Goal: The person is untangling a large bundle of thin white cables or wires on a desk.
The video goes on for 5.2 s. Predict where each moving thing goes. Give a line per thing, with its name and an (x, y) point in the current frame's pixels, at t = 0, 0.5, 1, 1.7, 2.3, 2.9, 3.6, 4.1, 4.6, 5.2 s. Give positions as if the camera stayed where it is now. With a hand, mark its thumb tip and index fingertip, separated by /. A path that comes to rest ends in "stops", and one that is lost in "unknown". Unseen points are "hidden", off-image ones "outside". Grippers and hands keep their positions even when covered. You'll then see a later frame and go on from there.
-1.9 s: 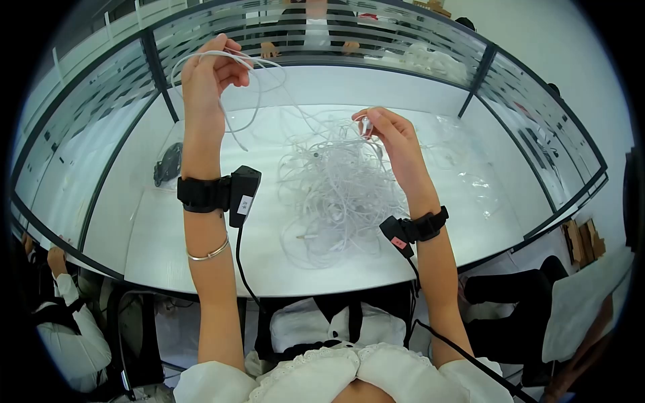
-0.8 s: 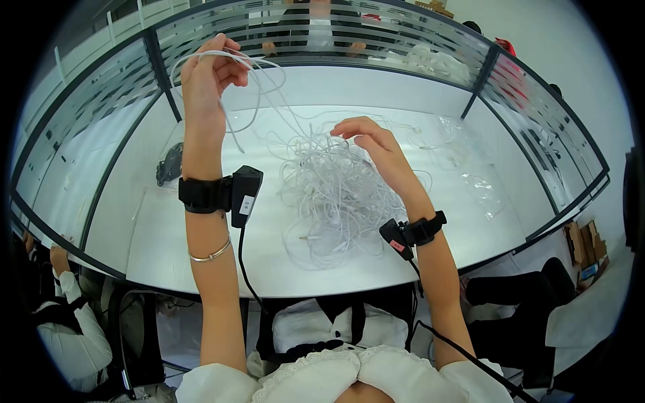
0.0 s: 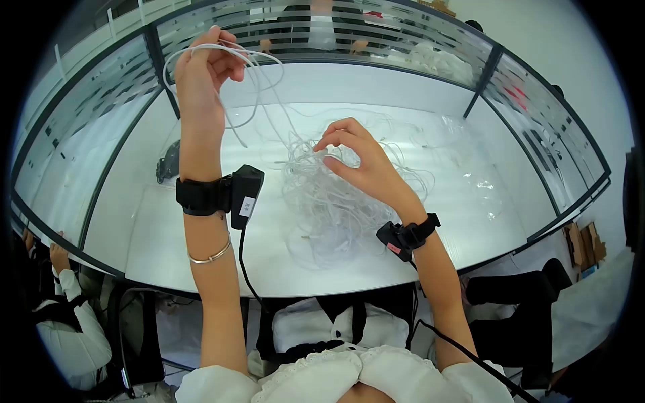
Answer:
tangled bundle of white cables: (331, 191) (332, 184) (332, 188) (336, 187) (332, 185) (325, 195) (362, 157) (345, 189) (342, 173) (329, 190)
left hand: (214, 31)/(231, 40) (229, 32)/(245, 43) (225, 35)/(239, 46) (226, 36)/(243, 44) (196, 40)/(211, 39) (206, 37)/(225, 34) (183, 53)/(198, 47) (236, 69)/(249, 70) (161, 72)/(173, 67) (280, 43)/(292, 58)
right hand: (328, 160)/(322, 151) (343, 136)/(346, 129) (340, 140)/(340, 132) (346, 138)/(346, 137) (348, 145)/(349, 140) (312, 165)/(305, 154) (410, 85)/(408, 75) (360, 151)/(363, 147) (441, 88)/(426, 89) (329, 136)/(328, 116)

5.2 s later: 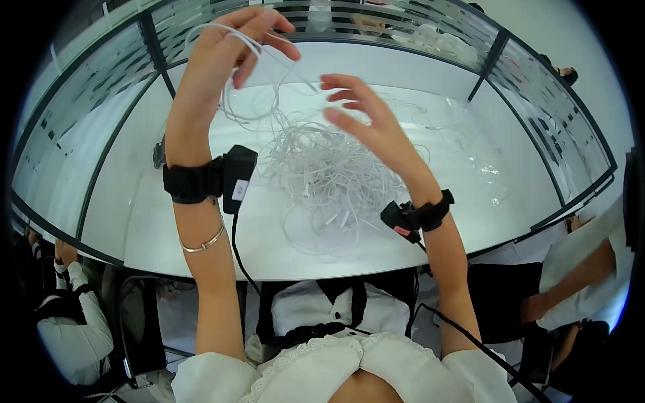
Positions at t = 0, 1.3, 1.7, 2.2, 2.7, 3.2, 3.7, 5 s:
tangled bundle of white cables: (329, 169) (369, 165) (369, 165) (371, 165) (373, 171) (350, 164) (339, 165) (338, 170)
left hand: (274, 15)/(288, 32) (251, 102)/(255, 103) (244, 155)/(253, 148) (258, 193)/(288, 163) (336, 109)/(342, 106) (227, 95)/(241, 97) (208, 104)/(219, 100) (271, 156)/(283, 134)
right hand: (328, 112)/(328, 92) (446, 40)/(436, 49) (406, 93)/(407, 111) (412, 99)/(407, 115) (377, 117)/(367, 71) (367, 123)/(367, 96) (360, 122)/(363, 123) (353, 132)/(355, 133)

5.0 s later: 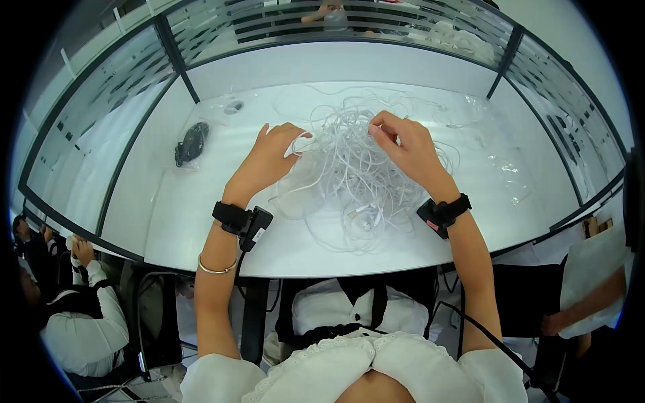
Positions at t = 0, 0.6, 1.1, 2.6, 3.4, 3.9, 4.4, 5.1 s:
tangled bundle of white cables: (361, 169) (363, 178) (365, 177) (371, 184) (373, 187) (369, 176) (353, 171) (355, 173)
left hand: (293, 155)/(305, 134) (338, 152)/(330, 128) (325, 146)/(322, 139) (345, 163)/(342, 159) (355, 171)/(347, 165) (312, 125)/(303, 124) (289, 122)/(294, 119) (304, 137)/(309, 130)
right hand: (375, 131)/(377, 132) (367, 144)/(372, 143) (378, 132)/(381, 128) (364, 158)/(368, 153) (372, 153)/(373, 141) (386, 121)/(389, 106) (385, 153)/(385, 146) (383, 149)/(386, 147)

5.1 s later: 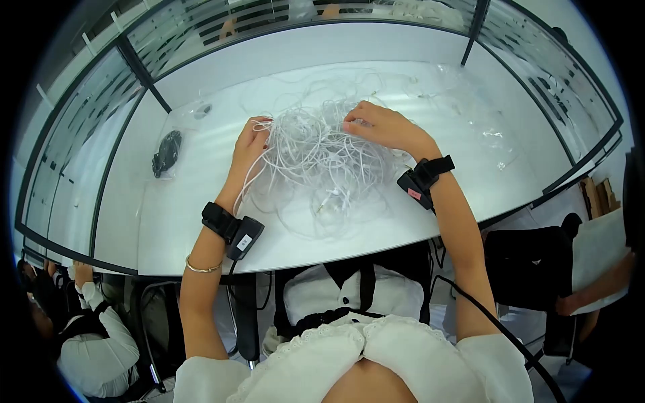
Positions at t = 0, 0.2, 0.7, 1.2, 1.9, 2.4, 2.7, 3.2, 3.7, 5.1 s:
tangled bundle of white cables: (322, 157) (323, 160) (334, 157) (329, 139) (324, 130) (329, 133) (332, 143) stops
left hand: (266, 129)/(271, 121) (269, 132)/(275, 126) (294, 131)/(304, 130) (292, 123)/(302, 126) (291, 127)/(298, 124) (293, 121)/(302, 126) (293, 121)/(303, 128) (293, 121)/(304, 127) (295, 121)/(305, 129) (275, 127)/(282, 124)
right hand: (347, 128)/(351, 126) (346, 132)/(351, 130) (354, 125)/(349, 115) (356, 122)/(343, 109) (357, 100)/(347, 120) (357, 103)/(349, 116) (355, 107)/(350, 121) (358, 104)/(352, 122) (361, 101)/(352, 123) (379, 103)/(374, 104)

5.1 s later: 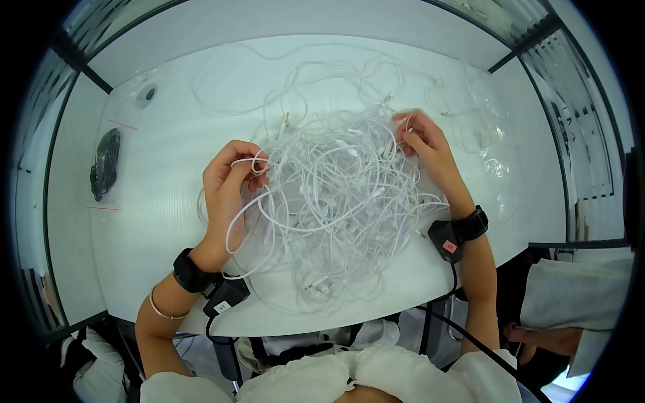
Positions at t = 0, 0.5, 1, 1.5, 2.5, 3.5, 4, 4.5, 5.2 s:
tangled bundle of white cables: (338, 193) (329, 196) (358, 231) (354, 205) (334, 196) (347, 208) (328, 227) (330, 242) (324, 256)
left hand: (248, 160)/(260, 157) (252, 161)/(269, 152) (210, 218)/(223, 160) (296, 190)/(296, 162) (262, 170)/(257, 156) (287, 173)/(289, 165) (297, 187)/(297, 175) (277, 169)/(268, 167) (255, 177)/(250, 162)
right hand: (407, 131)/(397, 128) (355, 227)/(353, 214) (481, 168)/(471, 162) (512, 145)/(491, 141) (421, 136)/(410, 128) (426, 132)/(415, 111) (338, 176)/(323, 171) (325, 202)/(313, 195) (327, 206)/(321, 192)

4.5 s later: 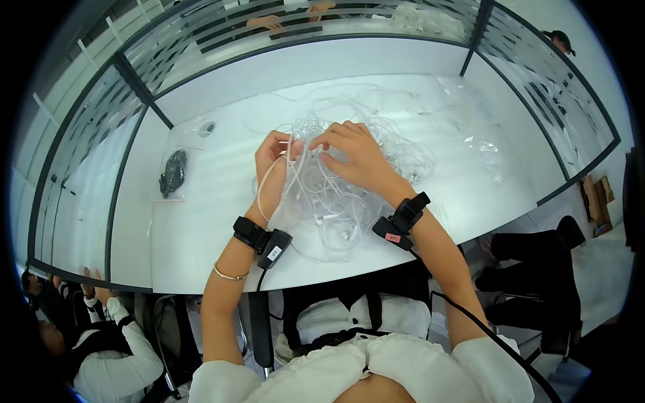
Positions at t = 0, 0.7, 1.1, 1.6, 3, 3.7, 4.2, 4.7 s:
tangled bundle of white cables: (335, 183) (328, 181) (333, 183) (348, 167) (342, 166) (337, 156) (321, 154) (349, 144)
left hand: (300, 141)/(296, 144) (289, 135)/(286, 130) (306, 149)/(309, 141) (304, 156)/(314, 144) (274, 145)/(279, 131) (314, 75)/(311, 73) (297, 62)/(295, 62) (273, 109)/(271, 107)
right hand: (327, 156)/(320, 150) (324, 149)/(320, 140) (320, 146)/(321, 141) (407, 89)/(398, 93) (398, 87)/(387, 95) (360, 98)/(352, 99) (305, 93)/(313, 98) (395, 31)/(386, 30)

